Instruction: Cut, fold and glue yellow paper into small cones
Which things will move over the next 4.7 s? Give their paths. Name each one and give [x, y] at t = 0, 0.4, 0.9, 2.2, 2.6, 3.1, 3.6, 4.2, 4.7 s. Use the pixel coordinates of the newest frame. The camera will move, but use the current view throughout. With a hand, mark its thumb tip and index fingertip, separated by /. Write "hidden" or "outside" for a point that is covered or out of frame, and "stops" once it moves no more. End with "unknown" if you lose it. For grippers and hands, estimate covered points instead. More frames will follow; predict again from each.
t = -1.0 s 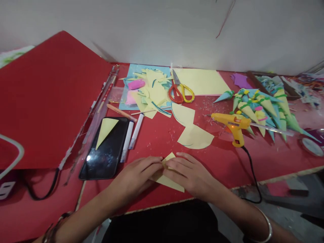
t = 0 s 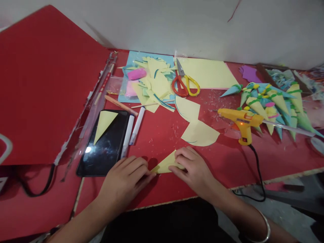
folded yellow paper cone: [167, 164] [167, 164] [167, 164] [172, 165] [170, 163] [164, 153] stops
left hand: [153, 170]/[147, 178] [150, 167]/[145, 175] [141, 174]/[150, 172] [163, 172]/[166, 153] [157, 167]/[158, 168] [156, 171]/[165, 169] [158, 165]/[165, 165] [158, 162]/[157, 165] [159, 161]/[155, 165]
right hand: [170, 165]/[177, 171] [171, 163]/[175, 169] [170, 162]/[174, 167] [180, 160]/[177, 170] [178, 157]/[177, 168] [180, 165]/[176, 161] [181, 167]/[179, 167] [181, 162]/[181, 165] [186, 160]/[181, 163]

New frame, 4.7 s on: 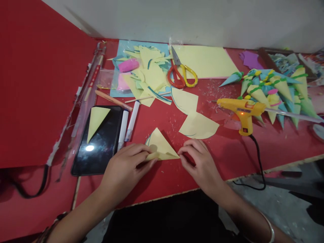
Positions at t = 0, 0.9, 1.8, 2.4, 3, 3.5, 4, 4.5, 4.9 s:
folded yellow paper cone: [161, 146] [159, 147] [158, 146] [165, 162] [170, 161] [168, 156] stops
left hand: [155, 156]/[153, 161] [151, 155]/[144, 164] [125, 170]/[157, 161] [124, 171]/[150, 166] [155, 164]/[158, 164] [155, 162]/[149, 170] [155, 160]/[145, 167] [143, 160]/[144, 158] [148, 164]/[149, 165]
right hand: [184, 154]/[179, 158] [173, 155]/[176, 159] [177, 155]/[178, 158] [183, 153]/[165, 153] [171, 166]/[169, 165] [170, 159]/[177, 164] [173, 154]/[175, 161] [173, 153]/[175, 162] [171, 161]/[169, 160]

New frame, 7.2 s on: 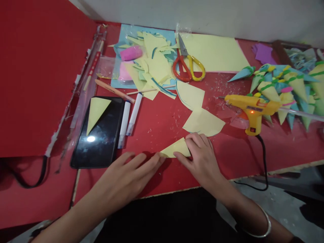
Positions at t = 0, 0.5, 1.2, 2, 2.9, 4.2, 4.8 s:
folded yellow paper cone: [175, 149] [176, 150] [175, 155] [173, 145] [167, 138] stops
yellow hot glue gun: [254, 109] [254, 109] [254, 109] [251, 110] [286, 95] [198, 142] [199, 142]
left hand: [142, 168]/[165, 161] [132, 169]/[151, 161] [161, 163]/[173, 152] [165, 154]/[173, 139] [158, 142]/[167, 131] stops
right hand: [177, 151]/[183, 150] [195, 152]/[184, 136] [191, 150]/[181, 153] [259, 134]/[254, 139] [264, 112]/[271, 111] [209, 148]/[212, 151] [211, 147]/[214, 150]

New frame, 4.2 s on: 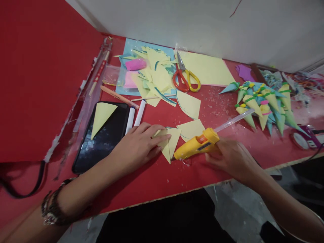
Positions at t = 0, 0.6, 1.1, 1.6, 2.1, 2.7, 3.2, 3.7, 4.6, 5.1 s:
folded yellow paper cone: [170, 142] [170, 142] [170, 142] [170, 143] [169, 143] [168, 141] [165, 135] [177, 126] [180, 120] [179, 119]
yellow hot glue gun: [199, 144] [201, 144] [202, 142] [207, 132] [211, 123] [240, 113] stops
wide fan-shaped yellow paper: [193, 130] [193, 130] [193, 130] [193, 130] [193, 130] [196, 135] [203, 138] stops
left hand: [160, 145]/[169, 137] [160, 145]/[169, 137] [161, 145]/[169, 137] [161, 145]/[168, 137] [162, 146]/[168, 137] [161, 145]/[162, 126] [158, 140]/[160, 127] [171, 120]/[165, 125] [177, 130]/[174, 129] [167, 118]/[166, 127]
right hand: [208, 151]/[211, 153] [210, 149]/[212, 152] [211, 147]/[215, 152] [215, 139]/[213, 137] [216, 131]/[219, 133] [234, 122]/[236, 119] [239, 135]/[241, 127] [198, 125]/[188, 123] [177, 122]/[176, 123] [180, 119]/[180, 128]

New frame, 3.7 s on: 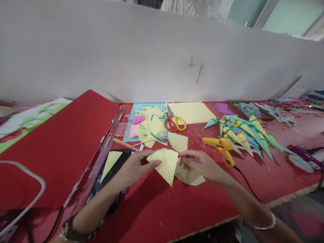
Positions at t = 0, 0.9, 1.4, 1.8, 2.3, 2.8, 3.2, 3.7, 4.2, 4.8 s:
folded yellow paper cone: [167, 164] [171, 158] [169, 157] [171, 157] [169, 163] [171, 166] [171, 165] [168, 170] [156, 157] [150, 153]
left hand: [161, 160]/[158, 164] [168, 167]/[167, 167] [159, 158]/[161, 165] [156, 156]/[161, 166] [157, 158]/[161, 164] [166, 169]/[159, 181] [164, 167]/[156, 179] [165, 171]/[156, 183] [157, 159]/[149, 171] [154, 157]/[154, 160]
right hand: [183, 161]/[177, 160] [167, 160]/[169, 160] [168, 158]/[172, 165] [170, 157]/[172, 165] [168, 164]/[170, 169] [169, 162]/[171, 169] [173, 156]/[180, 167] [167, 160]/[168, 170] [162, 124]/[163, 133] [169, 123]/[172, 121]

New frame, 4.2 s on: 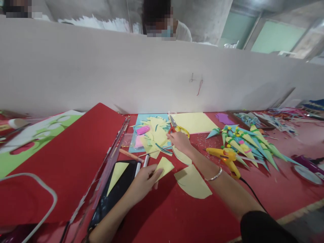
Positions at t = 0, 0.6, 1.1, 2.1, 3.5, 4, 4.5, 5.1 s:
folded yellow paper cone: [164, 167] [157, 164] [158, 164] [152, 128] [152, 133] [151, 135] [150, 136] [156, 143]
red and yellow handled scissors: [177, 128] [174, 129] [179, 122] [190, 156] [187, 158] stops
left hand: [164, 170]/[157, 183] [161, 167]/[161, 170] [161, 168]/[160, 173] [158, 133]/[155, 134] [160, 134]/[154, 149] unknown
right hand: [167, 135]/[168, 143] [173, 133]/[176, 130] [177, 124]/[177, 128] [182, 166]/[187, 161] [179, 171]/[188, 167] stops

